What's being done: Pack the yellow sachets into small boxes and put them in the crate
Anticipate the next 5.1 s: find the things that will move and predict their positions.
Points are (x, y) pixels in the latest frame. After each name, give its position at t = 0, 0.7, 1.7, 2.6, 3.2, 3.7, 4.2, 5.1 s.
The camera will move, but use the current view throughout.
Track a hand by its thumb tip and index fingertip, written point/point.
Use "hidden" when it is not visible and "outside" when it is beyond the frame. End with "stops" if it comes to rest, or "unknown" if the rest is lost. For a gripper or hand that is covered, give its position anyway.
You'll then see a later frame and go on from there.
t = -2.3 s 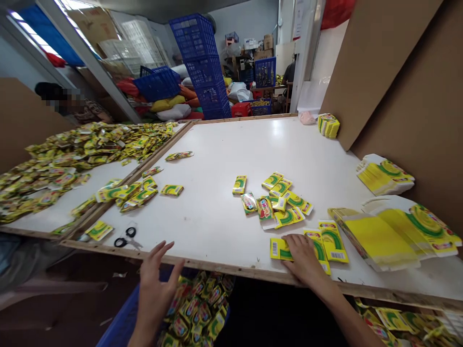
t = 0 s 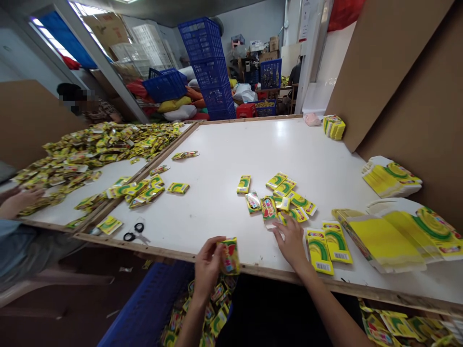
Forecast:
small yellow box: (270, 210) (264, 246) (260, 252) (260, 253) (260, 255) (209, 258) hidden hidden
small yellow box: (319, 252) (319, 252) (319, 252) (319, 252) (319, 252) (318, 252) (297, 256) (269, 253)
left hand: (225, 246)/(226, 241) (264, 249)/(259, 227) (258, 241)/(255, 233) (260, 239)/(260, 237) (259, 243)/(262, 241) (204, 249)/(205, 243) (252, 253)/(252, 239) (268, 246)/(266, 241)
right hand: (274, 230)/(271, 225) (266, 234)/(261, 229) (267, 240)/(264, 239) (265, 239)/(263, 238) (266, 245)/(263, 243) (306, 237)/(307, 228) (295, 237)/(303, 242) (279, 243)/(275, 239)

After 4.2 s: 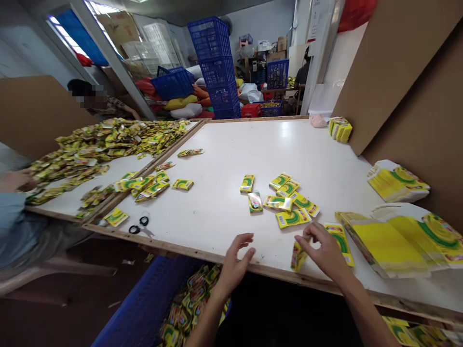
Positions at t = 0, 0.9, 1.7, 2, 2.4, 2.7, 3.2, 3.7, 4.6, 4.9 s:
small yellow box: (299, 254) (271, 250) (270, 250) (271, 249) (271, 249) (221, 252) hidden hidden hidden hidden
small yellow box: (292, 218) (292, 218) (292, 218) (292, 218) (292, 218) (292, 218) (272, 221) (274, 224) (268, 249) (268, 250)
left hand: (254, 249)/(254, 236) (269, 244)/(268, 238) (270, 234)/(270, 233) (270, 233)/(270, 231) (271, 241)/(271, 236) (220, 242)/(222, 237) (267, 245)/(271, 225) (270, 223)/(271, 218) (266, 239)/(267, 232) (267, 237)/(267, 234)
right hand: (298, 236)/(305, 241) (281, 240)/(277, 236) (275, 234)/(274, 233) (275, 232)/(274, 233) (276, 240)/(273, 239) (299, 218)/(302, 211) (289, 226)/(292, 219) (287, 227)/(288, 225) (275, 236)/(271, 233) (274, 238)/(271, 236)

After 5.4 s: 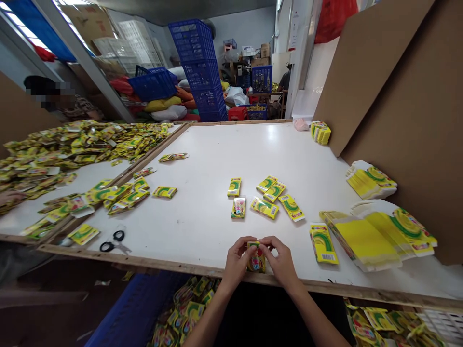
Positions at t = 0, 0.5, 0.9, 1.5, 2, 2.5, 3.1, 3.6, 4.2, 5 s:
small yellow box: (255, 256) (193, 274) hidden hidden hidden hidden hidden hidden hidden hidden
small yellow box: (264, 208) (263, 207) (252, 229) (259, 257) (262, 257) (262, 256) (225, 255) hidden hidden hidden
small yellow box: (323, 243) (323, 243) (323, 243) (323, 243) (323, 243) (323, 243) (323, 243) (266, 248) (262, 254) (262, 256)
left hand: (256, 244)/(257, 240) (193, 261)/(191, 254) (231, 245)/(223, 233) (258, 250)/(256, 243) (259, 245)/(256, 237) (260, 241)/(260, 238) (220, 245)/(220, 238) (247, 250)/(240, 236) (264, 246)/(261, 238) (261, 240)/(261, 239)
right hand: (262, 243)/(258, 243) (266, 217)/(266, 207) (257, 236)/(254, 229) (265, 246)/(261, 237) (267, 242)/(263, 234) (265, 240)/(263, 240) (292, 238)/(296, 227) (279, 246)/(274, 240) (270, 241)/(266, 241) (267, 239)/(264, 240)

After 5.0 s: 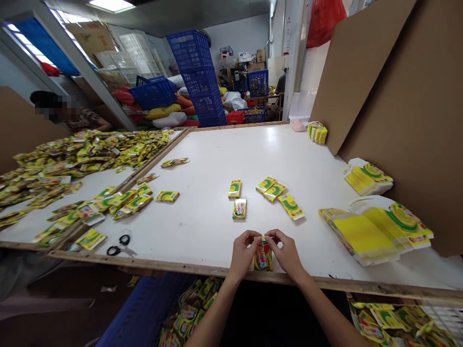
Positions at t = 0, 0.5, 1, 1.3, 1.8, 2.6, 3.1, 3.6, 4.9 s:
small yellow box: (239, 208) (239, 208) (240, 208) (235, 222) (261, 250) (264, 254) (265, 254) (265, 255) hidden
small yellow box: (291, 206) (291, 206) (291, 206) (291, 206) (291, 206) (291, 206) (291, 206) (291, 206) (258, 251)
left hand: (261, 239)/(261, 238) (263, 242)/(265, 240) (191, 266)/(192, 262) (225, 241)/(219, 232) (260, 248)/(256, 239) (263, 240)/(263, 237) (263, 236)/(263, 236) (264, 240)/(264, 239) (258, 245)/(254, 237)
right hand: (267, 238)/(265, 239) (267, 241)/(265, 244) (234, 215)/(239, 207) (238, 231)/(238, 217) (266, 240)/(265, 230) (267, 239)/(264, 238) (267, 235)/(265, 237) (269, 240)/(266, 242) (265, 242)/(264, 236)

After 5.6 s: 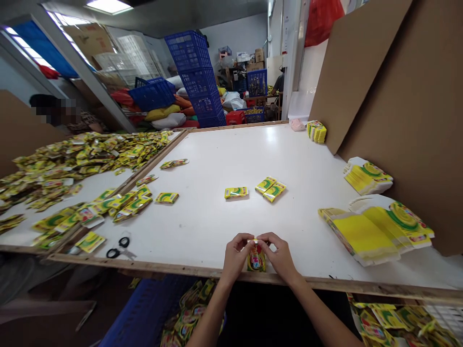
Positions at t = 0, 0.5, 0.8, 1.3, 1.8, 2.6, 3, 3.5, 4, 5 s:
small yellow box: (236, 193) (236, 193) (236, 193) (236, 193) (239, 195) (254, 257) (253, 260) (255, 258) hidden hidden
left hand: (254, 242)/(254, 239) (255, 243)/(256, 240) (248, 246)/(247, 238) (227, 232)/(228, 222) (244, 200)/(241, 203) (256, 252)/(254, 243) (253, 246)/(256, 243) (255, 243)/(255, 243) (200, 262)/(202, 261) (175, 211)/(173, 206)
right hand: (261, 241)/(257, 242) (260, 242)/(257, 242) (261, 245)/(256, 240) (260, 245)/(257, 245) (264, 240)/(262, 240) (261, 241)/(257, 243) (259, 247)/(255, 245) (260, 242)/(258, 244) (269, 249)/(265, 243) (265, 225)/(264, 223)

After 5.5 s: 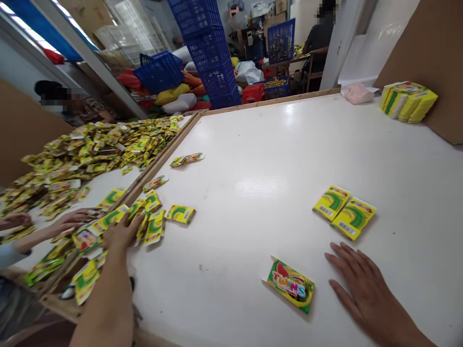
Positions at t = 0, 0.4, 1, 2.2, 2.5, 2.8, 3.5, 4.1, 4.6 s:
small yellow box: (290, 284) (290, 284) (318, 313) outside outside outside hidden hidden hidden
small yellow box: (154, 227) (198, 233) (308, 292) (320, 321) (320, 321) (320, 321) (320, 321) outside outside
small yellow box: (180, 214) (232, 212) (328, 217) stops
bunch of small yellow boxes: (139, 214) (185, 211) (280, 256) (291, 272) stops
left hand: (142, 214)/(129, 216) (194, 213)/(188, 201) (299, 261)/(286, 236) outside outside outside outside outside outside
right hand: (334, 285)/(326, 258) (333, 283)/(326, 257) (318, 329)/(316, 291) outside outside outside outside outside outside

